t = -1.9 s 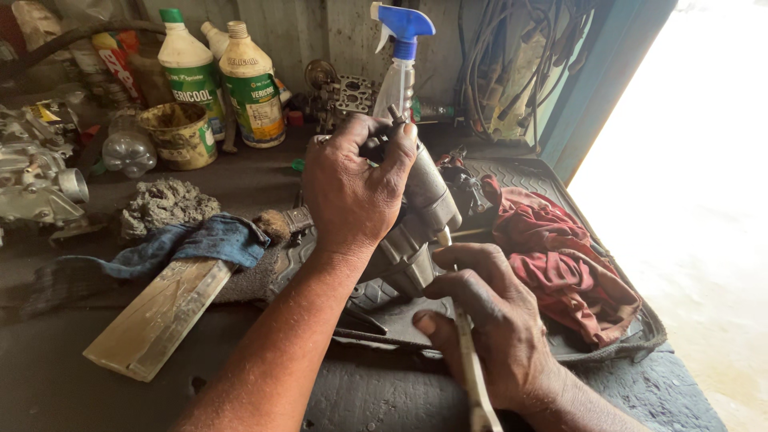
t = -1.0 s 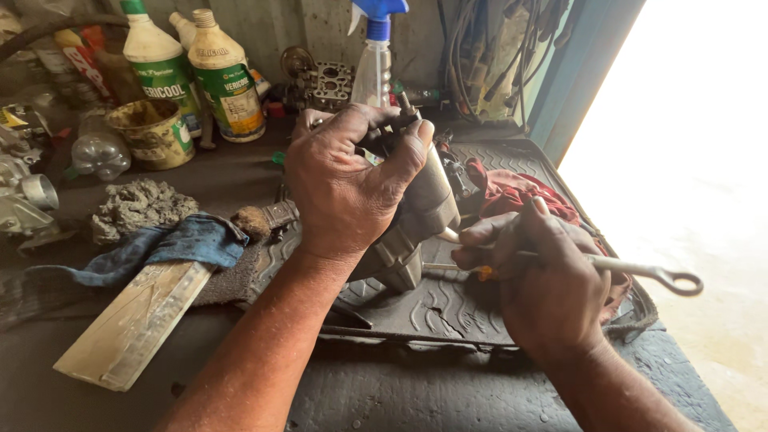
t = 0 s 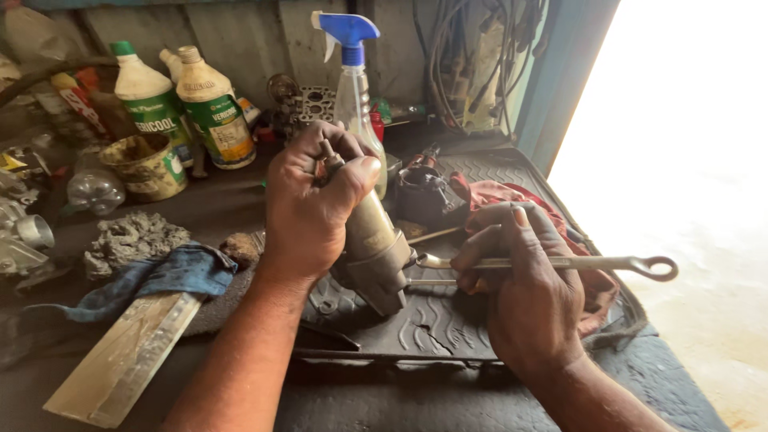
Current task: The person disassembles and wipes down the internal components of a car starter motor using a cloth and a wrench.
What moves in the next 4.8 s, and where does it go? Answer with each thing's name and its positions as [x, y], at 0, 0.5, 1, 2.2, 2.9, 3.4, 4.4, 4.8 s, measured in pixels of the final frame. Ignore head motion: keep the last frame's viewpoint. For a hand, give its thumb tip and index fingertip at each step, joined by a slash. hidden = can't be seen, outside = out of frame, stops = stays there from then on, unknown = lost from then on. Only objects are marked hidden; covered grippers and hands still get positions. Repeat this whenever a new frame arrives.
silver ring wrench: [552, 263] [531, 297] [538, 236] [481, 342] [528, 221] [504, 260] [510, 282] [533, 254]
left hand: [368, 162]/[360, 165] [357, 154]/[358, 163] [367, 157]/[362, 175] [351, 150]/[352, 172] [356, 150]/[358, 167] [341, 145]/[347, 165] stops
right hand: [521, 208]/[480, 216] [495, 243]/[450, 266] [526, 228]/[482, 244] [438, 296]/[419, 287] [532, 213]/[489, 226] [498, 254]/[452, 257] [484, 262]/[449, 256] [515, 236]/[474, 234]

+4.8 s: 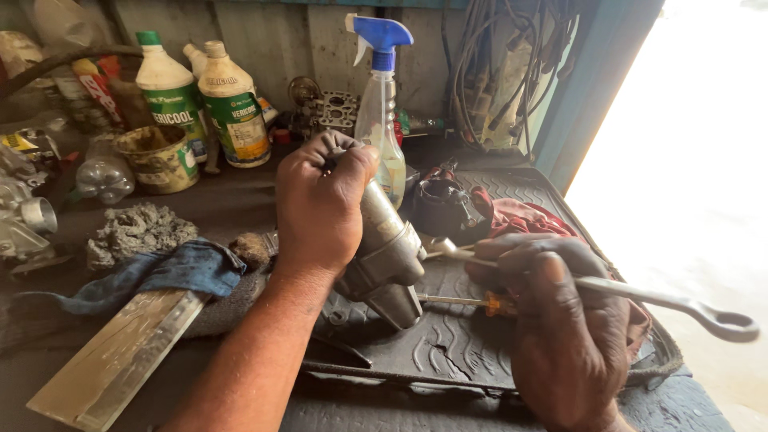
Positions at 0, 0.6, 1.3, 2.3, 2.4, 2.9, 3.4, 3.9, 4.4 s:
metal starter motor: [380, 244] [375, 249] [376, 249] [393, 254] [395, 249] [399, 254] [378, 243] [379, 246] [378, 252]
silver ring wrench: [578, 283] [554, 291] [553, 288] [561, 249] [563, 245] [550, 240] [568, 268] [545, 305] [555, 261]
left hand: [368, 149]/[371, 169] [358, 151]/[363, 175] [363, 153]/[365, 175] [389, 162]/[386, 181] [388, 160]/[384, 181] [402, 170]/[399, 182] [360, 154]/[365, 170] [369, 154]/[371, 174] [372, 158]/[369, 179]
right hand: [558, 262]/[511, 256] [523, 276]/[487, 261] [521, 272]/[483, 267] [554, 237]/[506, 243] [553, 237]/[505, 241] [547, 229]/[515, 238] [551, 248]/[506, 258] [530, 288]/[474, 279] [552, 238]/[479, 252]

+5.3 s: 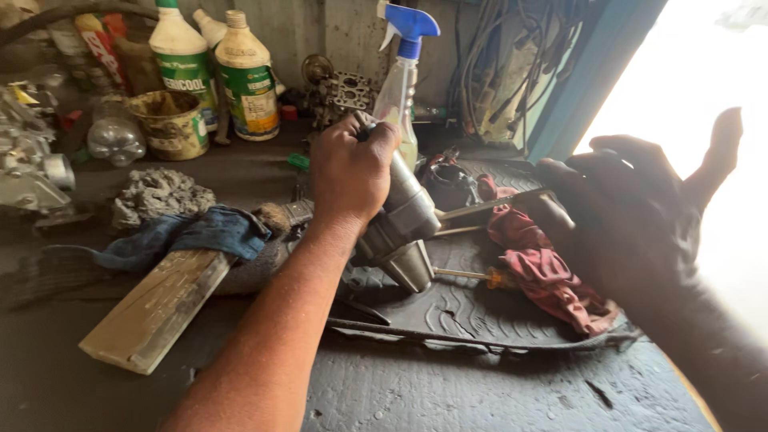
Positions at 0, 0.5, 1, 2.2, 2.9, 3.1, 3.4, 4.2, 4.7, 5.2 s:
metal starter motor: [400, 209] [398, 210] [404, 212] [417, 218] [416, 221] [412, 220] stops
silver ring wrench: [510, 202] [540, 203] [508, 205] [545, 222] [547, 214] [541, 209] [535, 206] [540, 192] [548, 204] [543, 208]
left hand: [391, 124]/[382, 152] [396, 126]/[393, 146] [405, 131]/[406, 146] [452, 146]/[397, 115] [453, 151]/[399, 125] [444, 150]/[396, 139] [439, 151]/[395, 137] [446, 147]/[403, 144] [453, 153]/[409, 134] [453, 151]/[413, 141]
right hand: [535, 192]/[557, 164] [496, 231]/[486, 182] [484, 207]/[487, 193] [511, 236]/[500, 220] [513, 241]/[507, 228] [491, 229]/[496, 220] [491, 227]/[487, 203] [493, 207]/[482, 194] [497, 213]/[507, 223] [491, 213]/[503, 215]

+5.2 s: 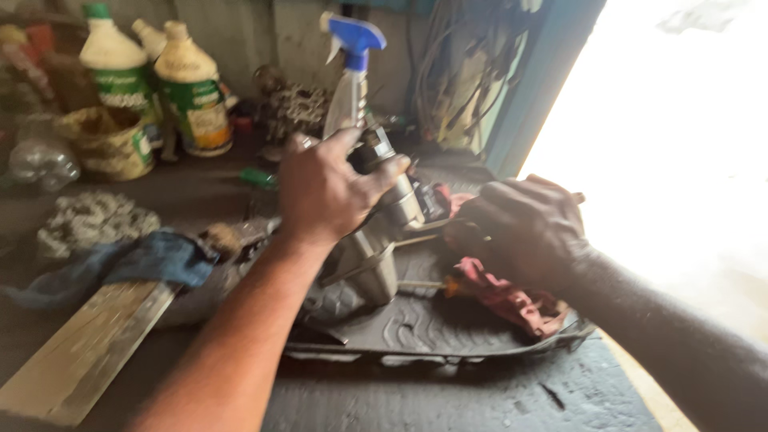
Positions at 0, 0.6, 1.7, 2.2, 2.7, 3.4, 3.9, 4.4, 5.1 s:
metal starter motor: [374, 226] [366, 217] [427, 208] [409, 214] [418, 233] [376, 221] [369, 219] [370, 210] [370, 222]
left hand: [407, 159]/[369, 150] [376, 149]/[365, 143] [424, 226]/[415, 190] [408, 237]/[403, 182] [421, 187]/[417, 169] [355, 150]/[362, 165] [343, 152]/[346, 153] [351, 152]/[346, 156] [365, 155]/[368, 165]
right hand: [448, 221]/[461, 222] [513, 252]/[499, 239] [450, 230]/[430, 191] [436, 239]/[422, 238] [424, 204]/[414, 199] [387, 240]/[388, 184] [369, 218]/[376, 163] [364, 218]/[395, 156] [370, 218]/[398, 156]

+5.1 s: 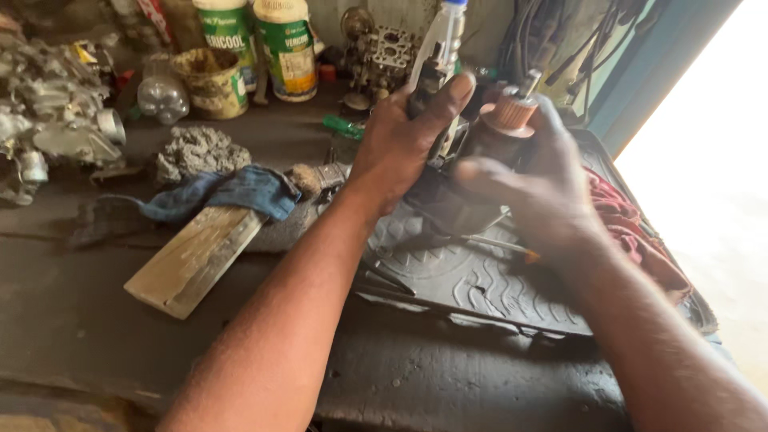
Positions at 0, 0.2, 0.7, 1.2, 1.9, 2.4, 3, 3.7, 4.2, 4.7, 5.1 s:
metal starter motor: [462, 162] [470, 154] [472, 149] [483, 153] [486, 150] [481, 143] [486, 147] [492, 154] [485, 148] stops
left hand: [474, 79]/[465, 100] [479, 75]/[467, 99] [477, 67]/[464, 96] [493, 87]/[480, 106] [483, 75]/[467, 103] [480, 77]/[471, 95] [485, 75]/[467, 102] [491, 83]/[479, 99] [496, 80]/[473, 97] [496, 93]/[482, 91] [488, 89]/[471, 105]
right hand: [464, 157]/[504, 89] [481, 151]/[507, 91] [469, 150]/[504, 88] [489, 155]/[512, 94] [490, 154]/[511, 99] [465, 153]/[513, 107] [489, 146]/[510, 98] [503, 147]/[526, 92] [491, 141]/[517, 97] [473, 146]/[505, 99] [475, 146]/[506, 99]

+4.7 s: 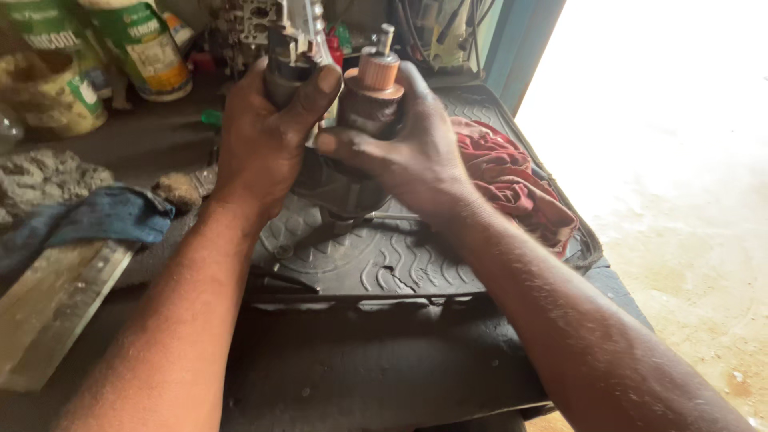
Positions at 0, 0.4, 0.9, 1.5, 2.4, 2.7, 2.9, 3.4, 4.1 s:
left hand: [330, 77]/[330, 75] [321, 74]/[323, 92] [312, 63]/[320, 80] [310, 58]/[319, 72] [315, 76]/[298, 68] [313, 76]/[304, 75] [318, 77]/[307, 71] [309, 75]/[307, 73] [314, 79]/[309, 92]
right hand: [332, 139]/[360, 80] [334, 139]/[362, 80] [348, 133]/[353, 81] [347, 121]/[372, 57] [357, 115]/[359, 86] [360, 92]/[350, 74] [353, 85]/[358, 62] [357, 92]/[349, 70] [339, 112]/[369, 76]

